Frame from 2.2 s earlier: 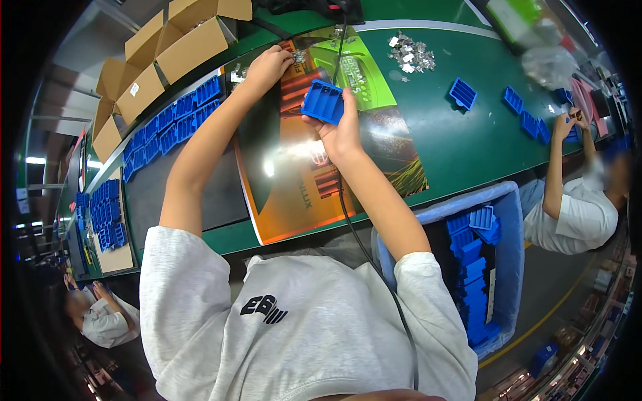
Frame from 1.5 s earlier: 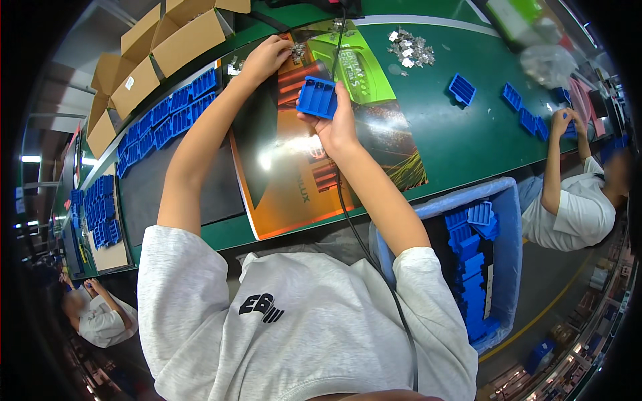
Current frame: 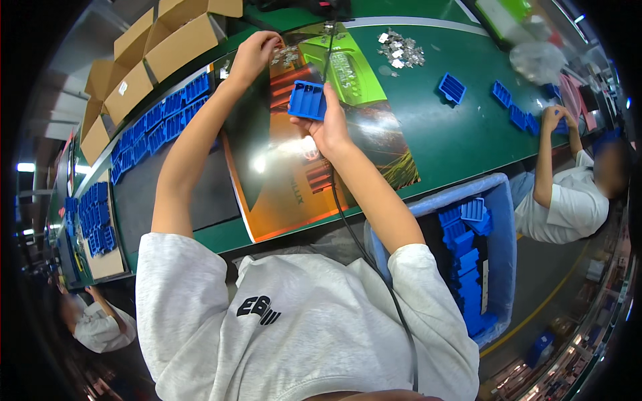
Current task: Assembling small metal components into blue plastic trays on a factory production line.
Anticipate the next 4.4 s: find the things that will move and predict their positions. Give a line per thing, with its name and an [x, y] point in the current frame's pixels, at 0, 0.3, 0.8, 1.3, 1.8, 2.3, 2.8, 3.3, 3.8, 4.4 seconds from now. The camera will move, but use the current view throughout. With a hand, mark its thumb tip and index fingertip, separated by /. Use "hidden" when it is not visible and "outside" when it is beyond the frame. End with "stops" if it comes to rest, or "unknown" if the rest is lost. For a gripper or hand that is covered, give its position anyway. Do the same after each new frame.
blue plastic battery tray: [308, 100] [287, 120] [276, 139] [277, 139] [274, 141] [273, 141] [273, 139] [280, 132] [269, 142] [267, 142]
small metal spring contact: [280, 39] [262, 101] [260, 128] [263, 130] [265, 131] [264, 130] [265, 127] hidden hidden hidden
left hand: [278, 42]/[280, 37] [256, 103]/[261, 97] [254, 131]/[255, 124] [256, 133]/[258, 125] [259, 134]/[261, 126] [257, 135]/[259, 125] [259, 131]/[264, 121] [245, 127]/[257, 127] [253, 133]/[264, 134] [253, 132]/[267, 134]
right hand: [331, 83]/[306, 90] [297, 106]/[285, 115] [285, 123]/[276, 131] [285, 124]/[277, 131] [283, 126]/[275, 135] [282, 126]/[274, 134] [279, 126]/[272, 131] [276, 134]/[277, 121] [282, 151]/[266, 121] [274, 149]/[264, 121]

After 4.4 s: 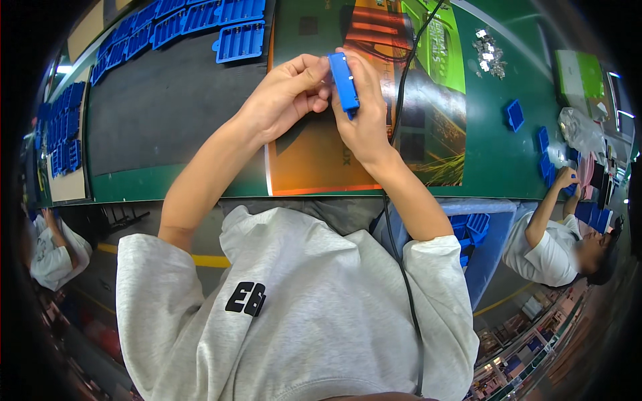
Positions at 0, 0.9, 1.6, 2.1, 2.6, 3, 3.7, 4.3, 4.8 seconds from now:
blue plastic battery tray: [343, 82] [347, 87] [479, 122] [528, 129] [533, 129] stops
blue plastic battery tray: [515, 115] [515, 115] [515, 115] [515, 115] [501, 113] [370, 78] [326, 46] [344, 46] [333, 43]
left hand: [322, 61]/[334, 69] [331, 66]/[334, 60] [288, 44]/[298, 67] [290, 50]/[298, 51] [300, 55]/[309, 55] [344, 72]/[351, 56] [327, 61]/[324, 54] [306, 54]/[306, 54] outside
right hand: [334, 91]/[347, 54] [330, 95]/[341, 70] [487, 119]/[482, 121] [521, 135]/[530, 144] [489, 113]/[505, 114] [363, 104]/[388, 75] [368, 49]/[343, 47] [356, 42]/[334, 41] [338, 40]/[324, 35]

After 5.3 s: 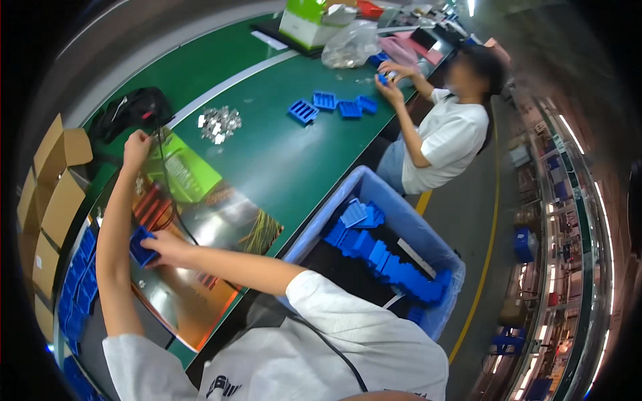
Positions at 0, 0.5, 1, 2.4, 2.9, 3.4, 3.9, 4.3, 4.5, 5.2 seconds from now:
blue plastic battery tray: [143, 246] [148, 241] [144, 254] [148, 253] [149, 252] [149, 266] [145, 261] [146, 284] [146, 287] [149, 282]
small metal spring contact: hidden hidden hidden hidden [146, 265] [142, 268] [134, 270] [139, 271] [141, 270] [146, 267]
left hand: [149, 138]/[146, 140] [111, 174]/[118, 176] [107, 276]/[118, 268] [143, 272]/[138, 266] [144, 271]/[145, 266] [142, 273]/[145, 270] [131, 276]/[133, 265] [136, 276]/[136, 269] stops
right hand: [142, 242]/[138, 244] [147, 234]/[144, 239] [144, 249]/[148, 256] [152, 229]/[144, 246] [152, 235]/[146, 243] [154, 260]/[148, 247] [153, 225]/[141, 252] [147, 255]/[143, 269] [147, 259]/[143, 272] [148, 253]/[145, 268]

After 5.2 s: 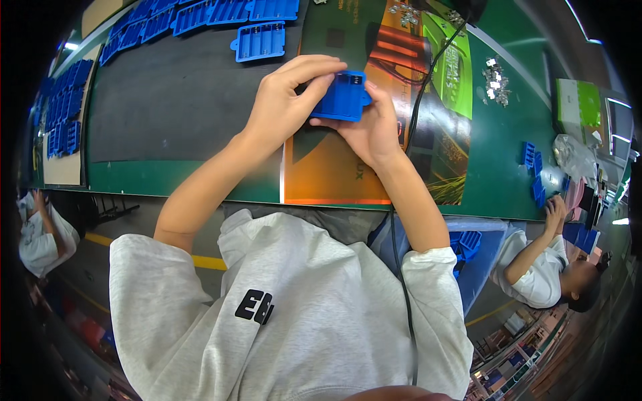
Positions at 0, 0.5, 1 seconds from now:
blue plastic battery tray: [339, 96] [363, 94] [356, 84]
left hand: [329, 78]/[340, 68] [313, 67]/[324, 63] outside
right hand: [374, 76]/[333, 74] [394, 75]/[364, 73] [383, 70]/[353, 72]

